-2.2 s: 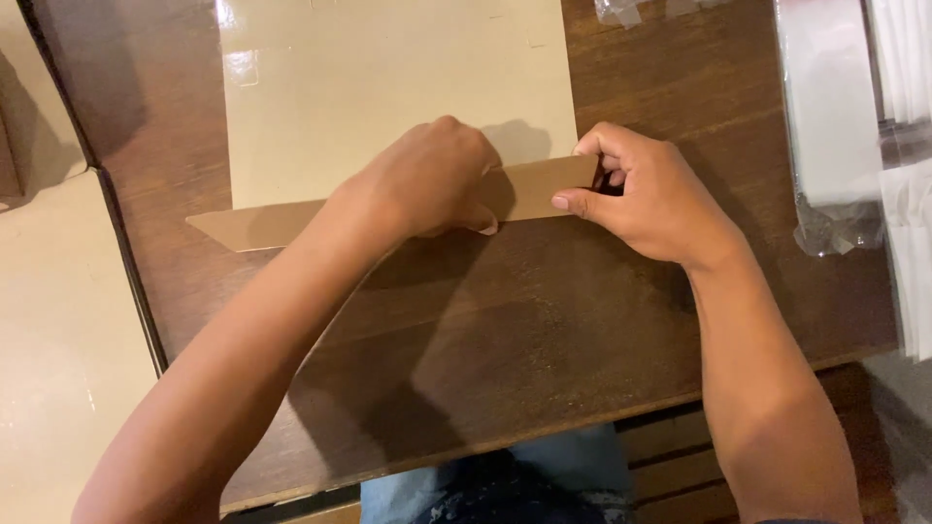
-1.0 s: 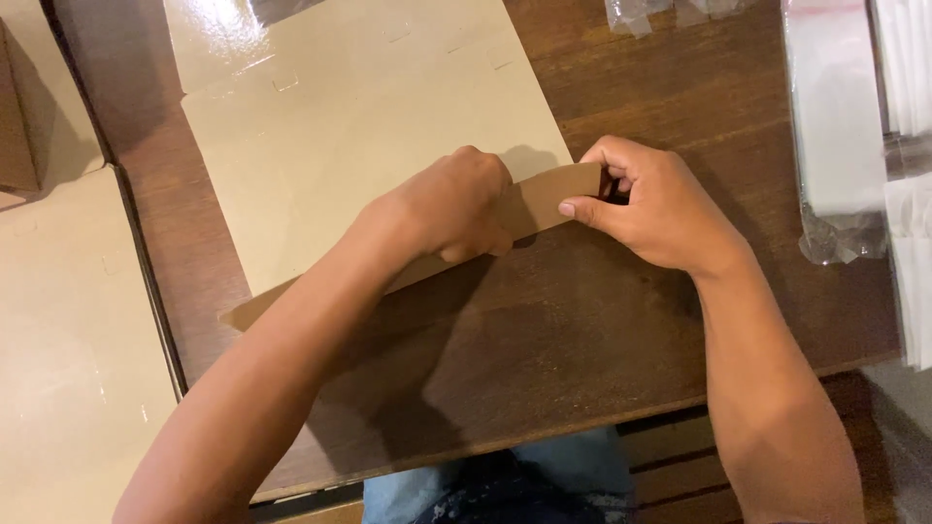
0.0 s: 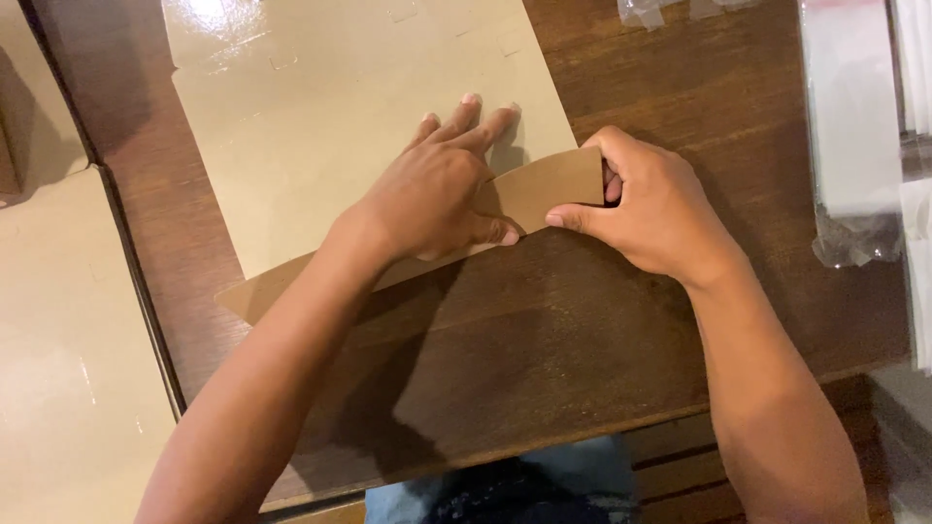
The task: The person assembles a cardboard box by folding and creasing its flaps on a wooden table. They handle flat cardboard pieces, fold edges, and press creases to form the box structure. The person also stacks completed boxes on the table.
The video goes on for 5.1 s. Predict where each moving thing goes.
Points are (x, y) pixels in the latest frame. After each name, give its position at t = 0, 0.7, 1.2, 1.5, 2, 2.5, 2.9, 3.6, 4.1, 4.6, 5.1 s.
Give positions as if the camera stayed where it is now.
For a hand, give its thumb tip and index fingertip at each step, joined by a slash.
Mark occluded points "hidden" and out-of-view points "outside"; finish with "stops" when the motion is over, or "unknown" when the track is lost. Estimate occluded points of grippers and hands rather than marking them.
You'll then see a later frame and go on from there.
left hand: (513, 247)/(487, 196) (512, 238)/(482, 196) (508, 240)/(502, 151) (508, 239)/(504, 146) (505, 229)/(508, 141) (490, 251)/(511, 145) (376, 304)/(342, 242) (372, 295)/(315, 214) (348, 304)/(322, 233) (347, 305)/(317, 245) (356, 313)/(397, 253)
right hand: (553, 222)/(584, 175) (552, 212)/(587, 183) (549, 221)/(573, 134) (526, 234)/(566, 140) (525, 232)/(528, 155) stops

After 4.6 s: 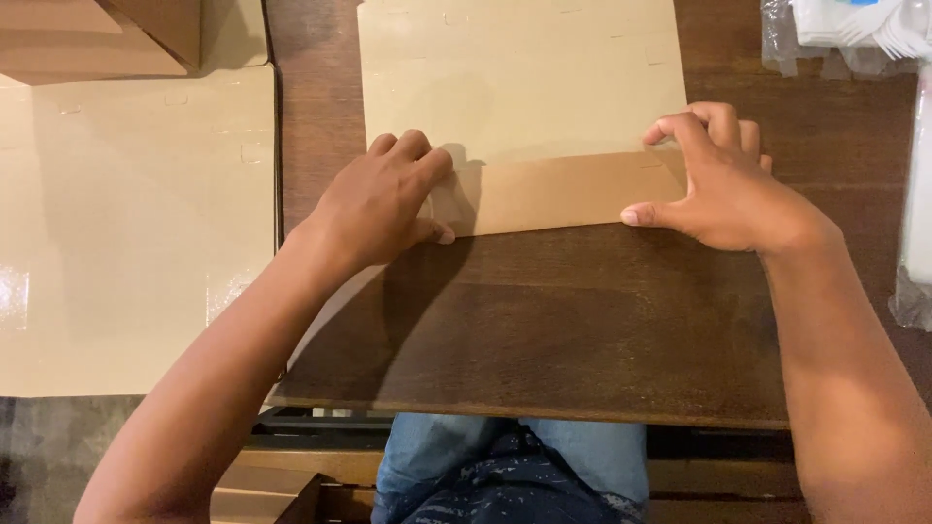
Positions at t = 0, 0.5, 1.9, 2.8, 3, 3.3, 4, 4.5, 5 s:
left hand: (447, 244)/(439, 181) (459, 250)/(515, 205) (572, 284)/(563, 210) (581, 288)/(589, 216) (558, 289)/(554, 220) (512, 292)/(495, 227) (607, 285)/(603, 211) (552, 285)/(539, 223) (478, 291)/(467, 226)
right hand: (627, 218)/(647, 153) (629, 219)/(647, 154) (574, 220)/(625, 147) (617, 219)/(649, 145) stops

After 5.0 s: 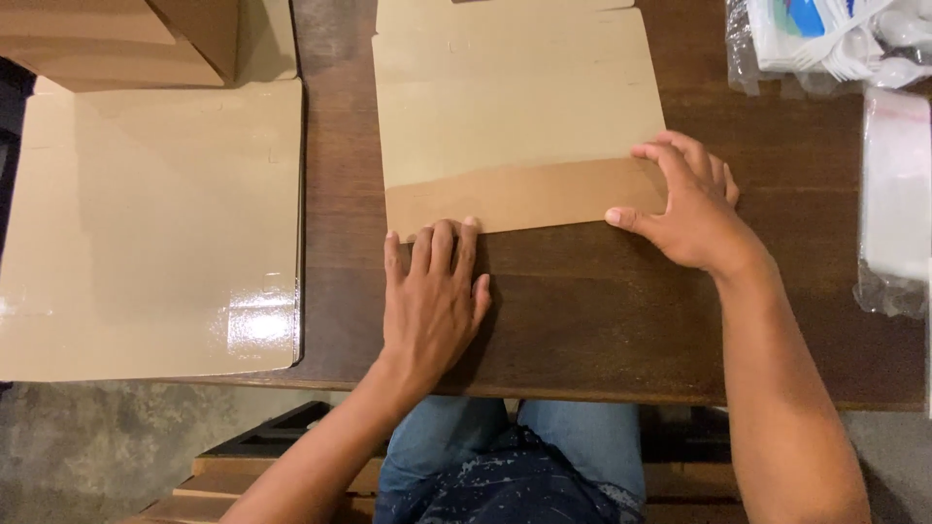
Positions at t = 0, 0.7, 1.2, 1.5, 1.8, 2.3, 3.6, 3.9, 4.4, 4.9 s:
left hand: (483, 282)/(474, 222) (471, 272)/(465, 219) (470, 272)/(464, 217) (484, 275)/(478, 218) (589, 272)/(599, 209) (564, 270)/(570, 217) (431, 275)/(434, 223) (437, 269)/(433, 220) (458, 272)/(442, 224) (628, 267)/(627, 210)
right hand: (608, 218)/(637, 156) (496, 271)/(479, 230) (582, 251)/(573, 224) (638, 245)/(620, 221) (651, 249)/(623, 214) (653, 249)/(626, 213) (463, 263)/(451, 238) (515, 255)/(504, 233) (637, 239)/(619, 222) (668, 245)/(641, 193)

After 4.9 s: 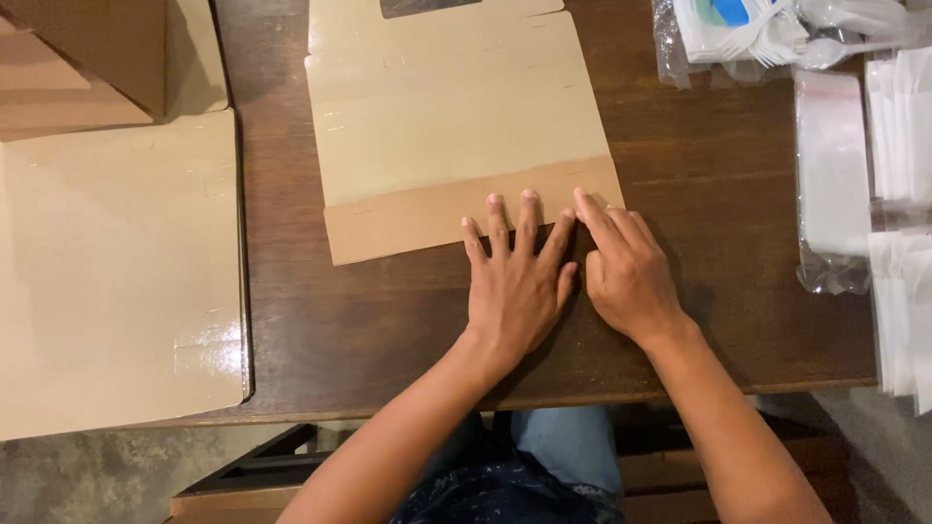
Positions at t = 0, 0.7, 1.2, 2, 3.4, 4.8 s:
flat cardboard box blank with window: (451, 105) (449, 102) (447, 101) (448, 99) (451, 99) (469, 198)
left hand: (572, 267)/(566, 211) (415, 289)/(402, 246) (413, 268)/(390, 209) (413, 268)/(409, 198) (401, 246)/(408, 214) (417, 438)/(417, 350)
right hand: (607, 243)/(574, 194) (606, 247)/(568, 209) (582, 240)/(560, 215) (488, 268)/(465, 231) (537, 243)/(531, 208) (614, 200)/(612, 186)

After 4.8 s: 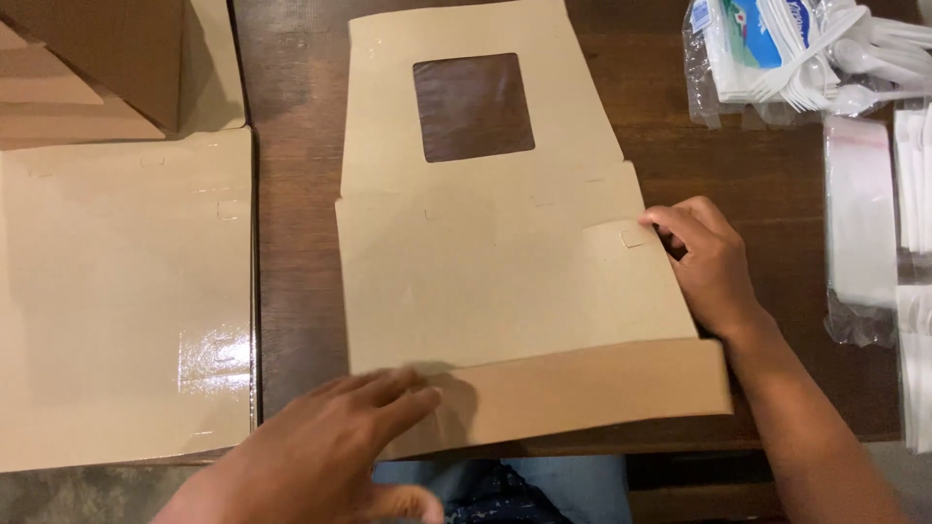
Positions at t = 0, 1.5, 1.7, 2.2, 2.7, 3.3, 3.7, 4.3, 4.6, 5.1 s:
flat cardboard box blank with window: (498, 233) (476, 240) (477, 241) (478, 244) (479, 247) (476, 245) (481, 248) (482, 246) (485, 244) (490, 238)
left hand: (447, 498)/(441, 394) (624, 214)/(626, 224) (624, 214)/(620, 227) (629, 215)/(625, 230) (627, 221)/(629, 231) (616, 206)/(618, 225) (631, 210)/(622, 217) (636, 213)/(626, 218) (636, 214)/(624, 219) (645, 208)/(631, 219)
right hand: (642, 238)/(641, 224) (634, 230)/(631, 228) (635, 231)/(632, 229) (636, 228)/(632, 230) (637, 233)/(632, 233) (637, 232)/(632, 231) (637, 230)/(631, 229) (639, 234)/(632, 240) stops

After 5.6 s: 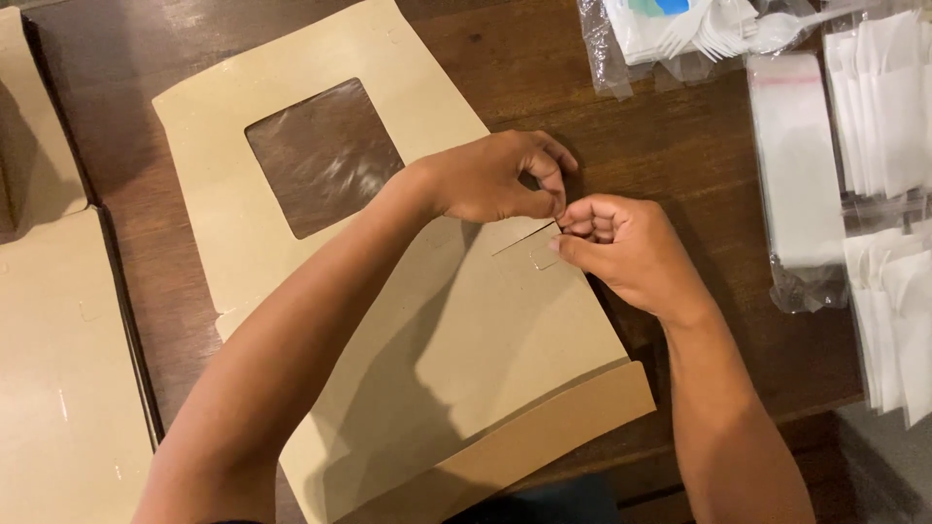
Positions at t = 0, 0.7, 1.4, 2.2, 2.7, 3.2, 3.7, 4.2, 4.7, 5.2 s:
flat cardboard box blank with window: (398, 272) (436, 249) (413, 279) (439, 251) (442, 246) (404, 262) (400, 266) (409, 256) (398, 263) (388, 265)
left hand: (555, 207)/(565, 209) (203, 337)/(226, 340) (265, 349)/(233, 323) (237, 320)/(229, 277) (239, 328)/(254, 284) (252, 333)/(242, 323) (242, 393)/(272, 332) (277, 373)/(325, 337) (277, 422)/(310, 330) (280, 415)/(309, 319)
right hand: (554, 244)/(557, 224) (580, 201)/(584, 192) (554, 237)/(560, 153) (591, 207)/(593, 133) (604, 204)/(607, 129) (548, 221)/(569, 160) (543, 222)/(548, 196) (568, 208)/(559, 193) (583, 285)/(563, 240) (560, 305)/(514, 275)

